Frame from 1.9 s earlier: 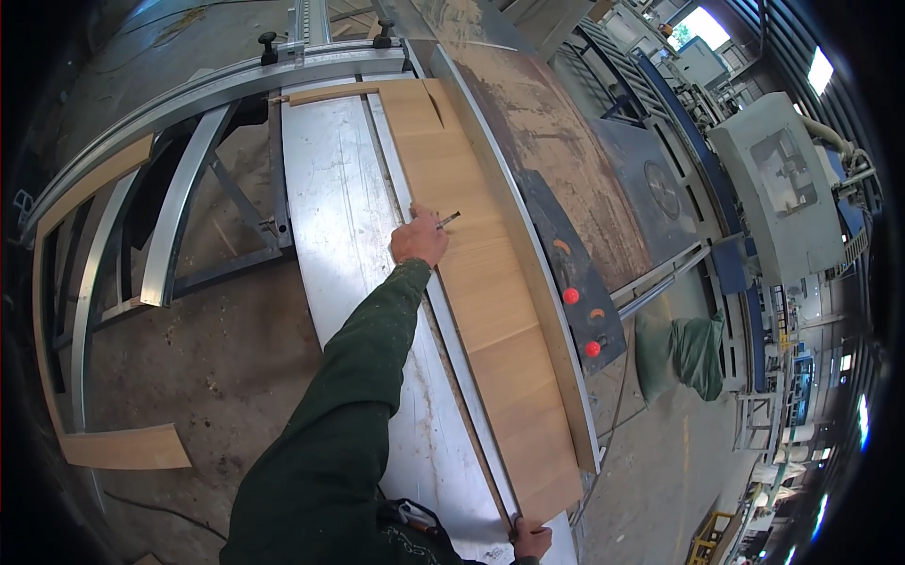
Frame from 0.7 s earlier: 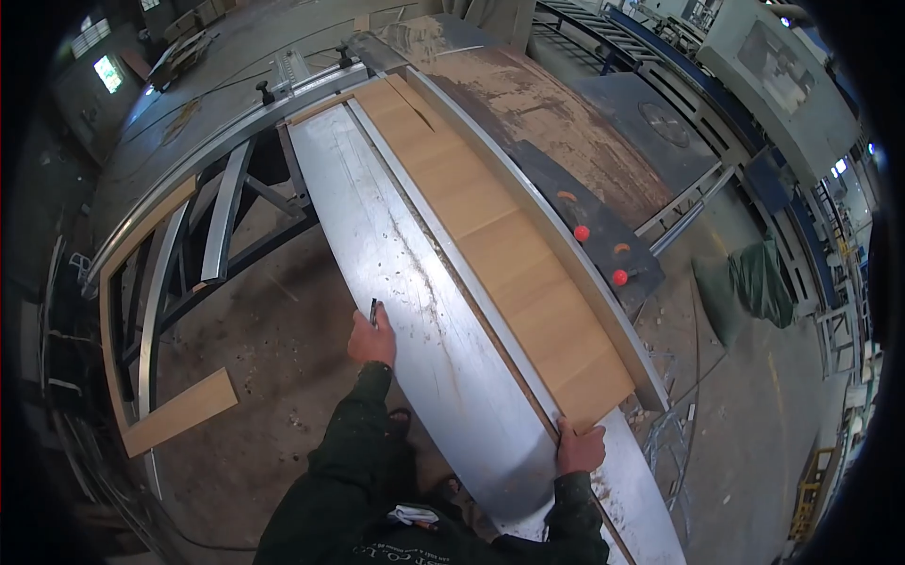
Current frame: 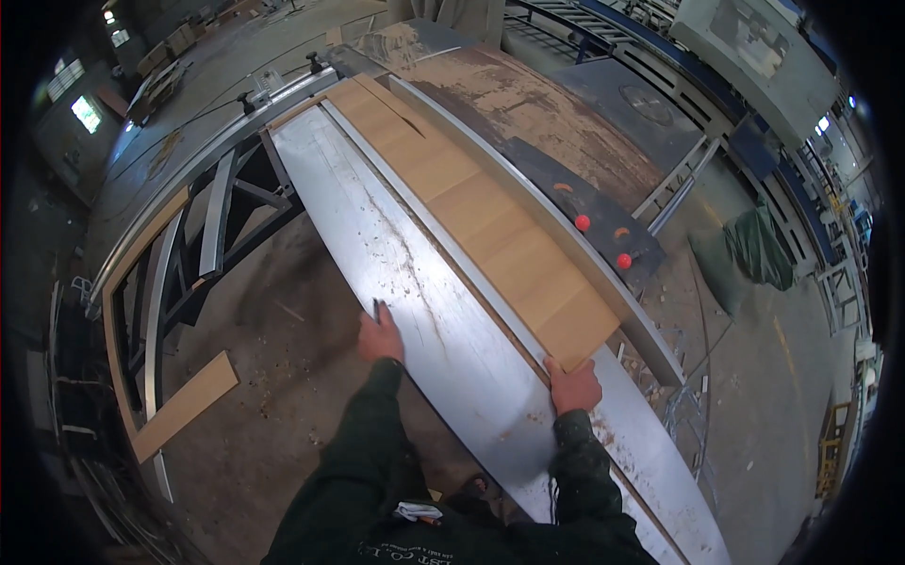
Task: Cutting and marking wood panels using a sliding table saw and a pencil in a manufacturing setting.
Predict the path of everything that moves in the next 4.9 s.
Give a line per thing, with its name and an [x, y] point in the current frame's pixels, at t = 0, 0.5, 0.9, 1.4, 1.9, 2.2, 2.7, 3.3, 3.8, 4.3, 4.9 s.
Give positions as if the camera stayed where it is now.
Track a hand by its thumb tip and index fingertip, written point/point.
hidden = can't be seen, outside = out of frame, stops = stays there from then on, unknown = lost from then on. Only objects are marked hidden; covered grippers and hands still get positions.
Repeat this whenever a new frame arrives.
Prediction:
wide wood panel: [481, 219] [469, 203] [443, 180] [325, 141] [379, 135] [384, 139] [375, 120] [372, 123] [367, 119] [346, 104] [357, 113]
dark pencil: [376, 309] [385, 323] [362, 288] [242, 243] [283, 216] [303, 202] [291, 172] [289, 175] [286, 172] [286, 105] [370, 62]
aluminium sliding saw table: [460, 339] [457, 330] [445, 315] [368, 291] [404, 284] [422, 281] [414, 280] [406, 283] [406, 274] [368, 237] [368, 237]
left hand: [385, 305]/[377, 319] [390, 316]/[386, 331] [368, 282]/[365, 303] [249, 238]/[254, 261] [287, 208]/[286, 230] [306, 195]/[303, 216] [295, 166]/[292, 188] [293, 168]/[291, 190] [289, 164]/[286, 186] [290, 111]/[281, 118] [357, 64]/[369, 62]
right hand: [550, 362]/[581, 370] [527, 331]/[560, 338] [499, 298]/[535, 307] [355, 220]/[386, 222] [389, 206]/[417, 206] [401, 194]/[432, 200] [388, 164]/[416, 171] [384, 169]/[413, 175] [379, 162]/[409, 167] [359, 135]/[374, 150] [373, 122]/[376, 134]

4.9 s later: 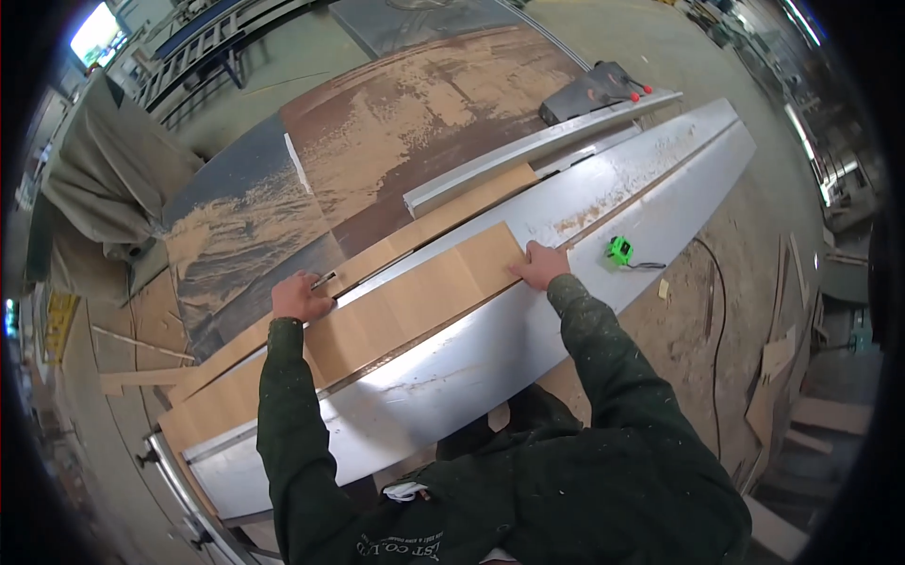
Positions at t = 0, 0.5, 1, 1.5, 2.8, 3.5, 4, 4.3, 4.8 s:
wide wood panel: [368, 325] [343, 338] [313, 357] [313, 357] [313, 357] [313, 357] [332, 334] [322, 333] [385, 417]
long narrow wood strip: [368, 261] [336, 278] [322, 322] [273, 383] outside outside stops
dark pencil: [324, 280] [273, 305] [252, 358] [307, 446] outside [414, 491] [477, 470] [489, 475] hidden
left hand: [327, 304]/[316, 283] [275, 326]/[268, 307] [264, 359]/[253, 347] [301, 457]/[291, 457] outside [420, 484]/[430, 490] [486, 463]/[494, 465] [498, 468]/[510, 469] [409, 489]/[416, 464]
right hand: [509, 269]/[530, 264] [498, 272]/[521, 267] [566, 279]/[566, 266] [548, 371]/[552, 364] [383, 516]/[354, 510] [550, 328]/[557, 311] [522, 286]/[534, 292] [534, 281]/[541, 291] [620, 398]/[605, 386]

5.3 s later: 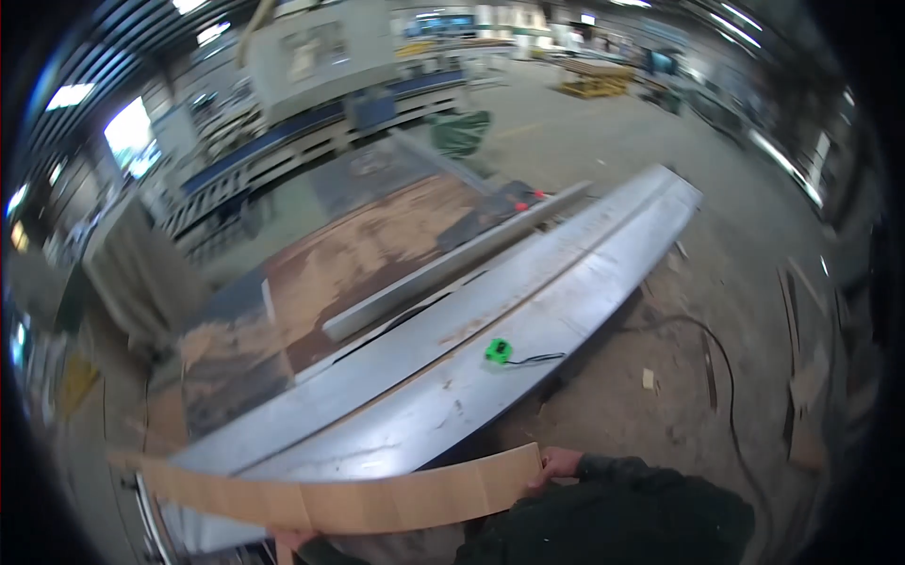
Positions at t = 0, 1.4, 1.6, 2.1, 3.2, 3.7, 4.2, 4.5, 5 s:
wide wood panel: [346, 504] [559, 385] [550, 402] [553, 392] [619, 423] [592, 382] [596, 355] [614, 322] [633, 320]
dark pencil: hidden [477, 460] [472, 481] [500, 525] [656, 537] [680, 472] [677, 430] [675, 388] [689, 386]
aluminium sliding saw table: [452, 367] [452, 367] [452, 367] [452, 367] [452, 367] [490, 342] [510, 342] stops
left hand: [315, 510]/[289, 493] [489, 453]/[471, 470] [487, 474]/[467, 494] [510, 509]/[503, 530] [656, 523]/[664, 531] [676, 465]/[685, 471] [670, 418]/[679, 424] [671, 378]/[683, 388] [687, 373]/[695, 386]
right hand: [530, 486]/[524, 481] [602, 319]/[583, 318] [593, 343]/[574, 344] [579, 348]/[562, 354] [623, 381]/[613, 396] [562, 344]/[551, 341] [648, 264]/[646, 250] [657, 260]/[654, 245] [673, 250]/[670, 237]

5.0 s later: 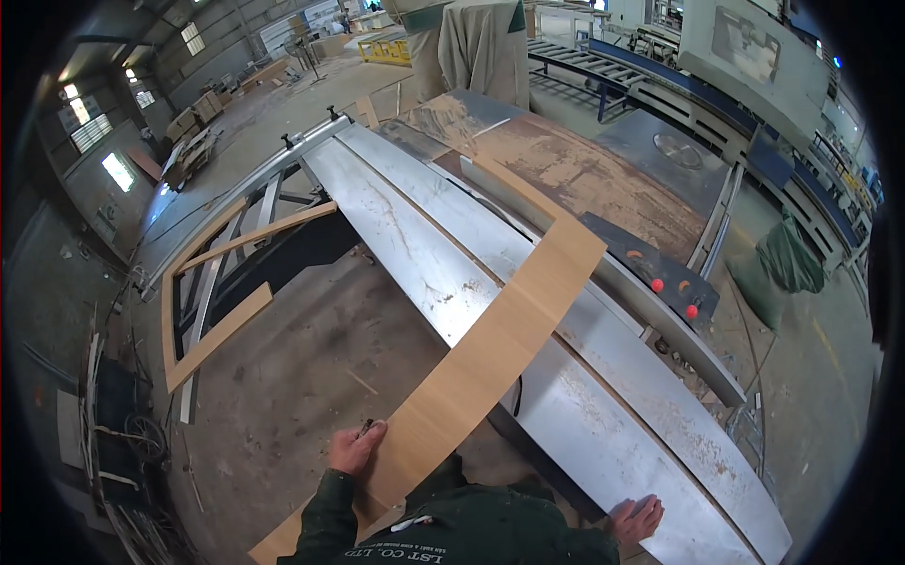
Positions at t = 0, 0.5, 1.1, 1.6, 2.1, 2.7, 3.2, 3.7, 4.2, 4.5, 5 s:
wide wood panel: [474, 374] [491, 422] [467, 437] [495, 469] [539, 485] [473, 409] [472, 384] [474, 375] [467, 363] [461, 358] [443, 337]
dark pencil: [365, 428] [381, 487] [349, 481] [375, 504] [413, 522] [383, 421] [395, 413] [410, 448] [379, 404] [361, 377] [351, 355]
aluminium sliding saw table: [516, 325] [536, 353] [568, 373] [631, 437] [631, 437] [631, 437] [631, 437] [631, 437] [631, 437] [620, 426] [608, 413]
left hand: [379, 427]/[368, 446] [400, 486]/[394, 502] [370, 482]/[363, 488] [395, 503]/[378, 513] [434, 521]/[419, 525] [402, 421]/[384, 439] [407, 415]/[388, 419] [418, 461]/[397, 423] [400, 430]/[373, 400] [381, 399]/[351, 384] [365, 374]/[340, 357]
right hand: [634, 505]/[656, 499] [713, 530]/[710, 534] [643, 423]/[644, 417] [586, 436]/[559, 437] [611, 448]/[589, 455] [548, 373]/[535, 382] [534, 351]/[526, 367] [534, 368]/[540, 344] [523, 355]/[522, 327] [515, 348]/[514, 322] [497, 328]/[496, 301]

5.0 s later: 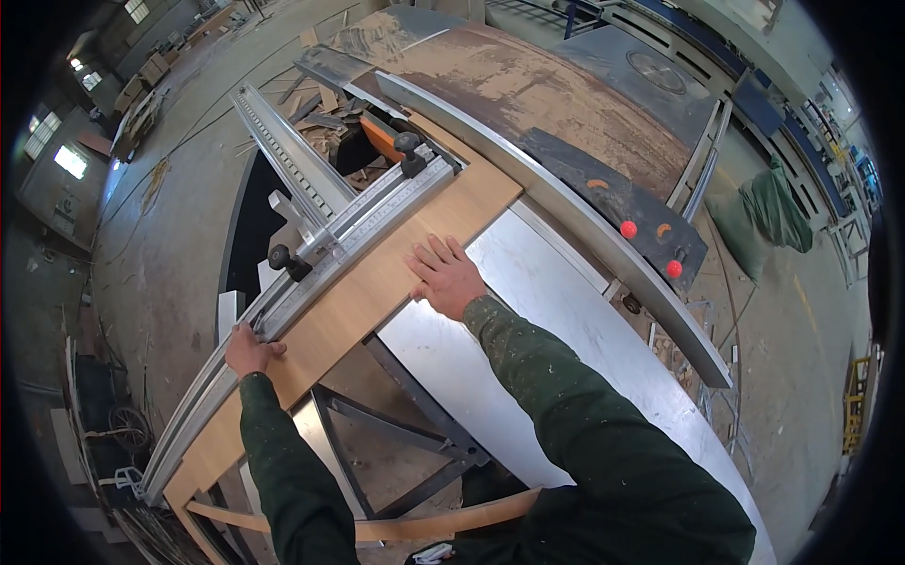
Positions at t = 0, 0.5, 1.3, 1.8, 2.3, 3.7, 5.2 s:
wide wood panel: [353, 304] [339, 289] [313, 259] [302, 247] [297, 246] [319, 323] outside
dark pencil: [262, 331] [254, 307] [240, 275] hidden hidden [317, 362] outside
aluminium sliding saw table: [566, 374] [553, 344] [526, 318] [516, 304] [510, 301] [557, 357] [714, 534]
left hand: [279, 351]/[251, 335] [273, 328]/[247, 313] [254, 295]/[233, 282] [248, 282]/[226, 270] [246, 279]/[225, 267] [336, 347]/[328, 350] outside
right hand: [415, 292]/[412, 258] [401, 269]/[397, 240] [372, 235]/[367, 210] [359, 222]/[355, 197] [354, 221]/[351, 197] [417, 271]/[410, 247] outside/[699, 564]

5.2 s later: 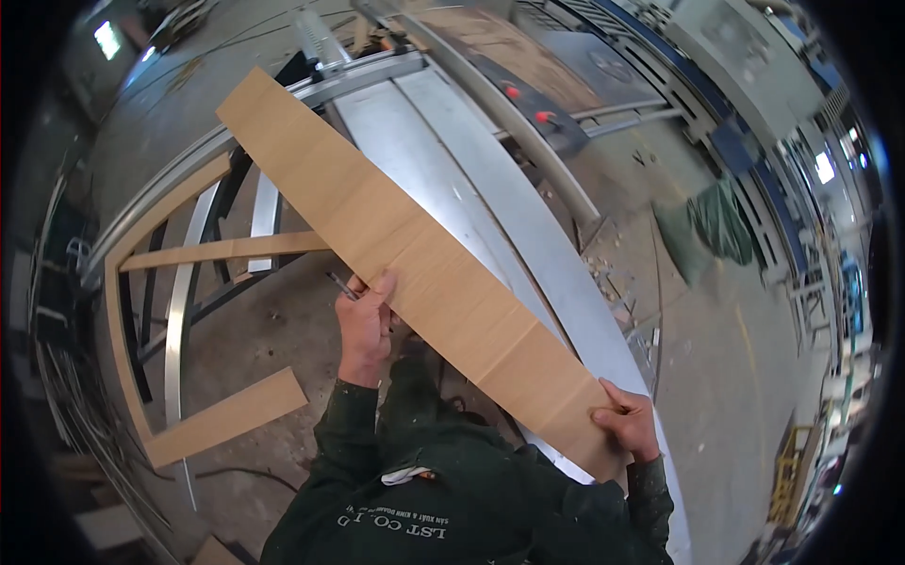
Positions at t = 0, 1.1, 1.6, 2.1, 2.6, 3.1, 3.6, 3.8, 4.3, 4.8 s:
wide wood panel: [417, 261] [603, 338] [665, 398] [624, 358] [635, 356] [644, 365] [580, 247] [543, 238] [554, 226] [560, 236]
dark pencil: [344, 287] [556, 323] hidden hidden hidden hidden [552, 235] [518, 231] [528, 219] [542, 234]
left hand: [386, 269]/[386, 267] [559, 290]/[568, 307] [620, 352]/[615, 345] [594, 280]/[589, 270] [623, 252]/[622, 242] [690, 331]/[692, 328] [554, 241]/[538, 241] [533, 237]/[511, 235] [544, 226]/[521, 223] [554, 240]/[534, 238]
right hand: [593, 416]/[599, 380] [661, 475]/[672, 481] [670, 441]/[676, 432] [696, 414]/[690, 412] [661, 364]/[665, 360] [657, 351]/[657, 352] [639, 346]/[634, 357] [617, 340]/[616, 354] [627, 327]/[625, 339] [633, 341]/[630, 354]

